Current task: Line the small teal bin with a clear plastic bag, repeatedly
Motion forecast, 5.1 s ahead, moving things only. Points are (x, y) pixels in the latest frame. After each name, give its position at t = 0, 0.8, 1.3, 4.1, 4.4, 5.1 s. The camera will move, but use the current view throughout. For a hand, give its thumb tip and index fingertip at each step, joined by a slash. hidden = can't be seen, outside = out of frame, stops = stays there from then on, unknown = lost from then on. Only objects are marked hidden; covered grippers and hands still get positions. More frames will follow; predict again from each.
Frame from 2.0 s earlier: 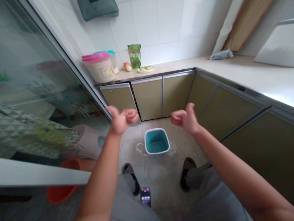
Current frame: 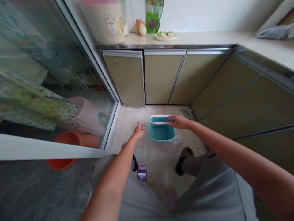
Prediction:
clear plastic bag: (162, 152) (162, 152) (161, 151) (167, 173) (170, 186) (177, 137)
left hand: (144, 129)/(144, 126) (144, 128)/(143, 125) (144, 128)/(143, 125) (166, 201)/(160, 198) (151, 165)/(147, 165) (142, 123)/(140, 94)
right hand: (171, 126)/(167, 122) (166, 102)/(165, 100) (168, 100)/(167, 96) outside (223, 201)/(220, 194) (235, 129)/(220, 110)

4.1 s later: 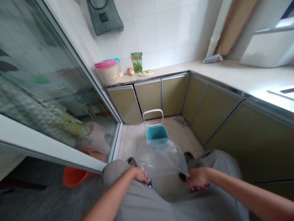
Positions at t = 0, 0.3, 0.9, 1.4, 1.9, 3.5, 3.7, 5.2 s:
clear plastic bag: (162, 161) (162, 166) (157, 126) (156, 121) (155, 126) (155, 125) stops
left hand: (156, 170)/(153, 172) (143, 146)/(141, 149) (134, 121)/(131, 105) (136, 126)/(132, 110) (138, 132)/(135, 119) (144, 126)/(142, 115) (144, 125)/(142, 113) (147, 118)/(147, 119)
right hand: (181, 185)/(189, 185) (180, 151)/(185, 153) (176, 111)/(172, 104) (174, 115)/(171, 104) (175, 126)/(173, 116) unknown

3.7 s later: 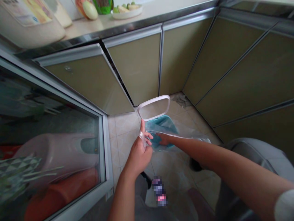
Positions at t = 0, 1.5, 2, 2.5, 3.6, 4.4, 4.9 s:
clear plastic bag: (169, 139) (165, 115) (162, 120) (166, 132) (169, 135) stops
left hand: (150, 146)/(141, 121) (152, 128)/(152, 128) (150, 127)/(149, 128) (141, 132)/(138, 129) (151, 144)/(152, 145) (152, 154)/(153, 156) (151, 153)/(152, 155)

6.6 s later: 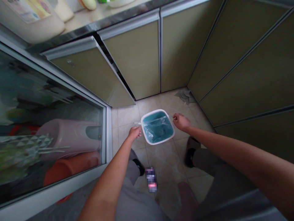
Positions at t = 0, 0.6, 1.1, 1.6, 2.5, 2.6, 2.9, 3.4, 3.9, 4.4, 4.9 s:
left hand: (142, 128)/(141, 130) (145, 137)/(144, 134) (147, 136)/(146, 134) (145, 137)/(144, 135) (140, 122)/(140, 121) (140, 122)/(141, 122) (139, 122)/(141, 124) (139, 123)/(139, 119) (139, 120)/(141, 122) (142, 119)/(141, 120) (140, 121)/(140, 122)
right hand: (174, 120)/(173, 119) (172, 139)/(168, 139) (168, 128)/(167, 127) (157, 97)/(154, 93) (167, 106)/(165, 101) (167, 115)/(165, 113) (167, 120)/(166, 119) (168, 115)/(169, 115) (167, 114)/(169, 114) (166, 114)/(168, 114) (166, 117)/(167, 117)

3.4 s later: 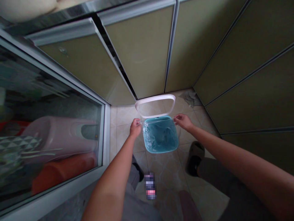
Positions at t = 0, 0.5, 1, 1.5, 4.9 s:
left hand: (140, 125)/(140, 121) (141, 122)/(142, 124) (143, 120)/(143, 122) (141, 123)/(141, 124) (148, 152)/(147, 145)
right hand: (173, 119)/(174, 119) (173, 117)/(174, 118) (171, 117)/(173, 117) (170, 120)/(172, 121) (181, 151)/(176, 140)

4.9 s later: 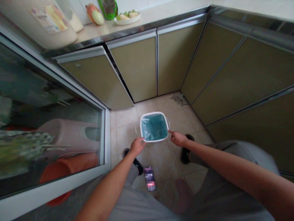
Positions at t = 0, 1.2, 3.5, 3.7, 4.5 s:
clear plastic bag: (154, 128) (159, 131) hidden hidden (154, 130)
left hand: (145, 142)/(145, 137) (146, 140)/(140, 129) (146, 140)/(140, 129) (146, 139)/(140, 129) (148, 140)/(147, 136)
right hand: (172, 138)/(168, 131) (148, 135)/(147, 131) unknown

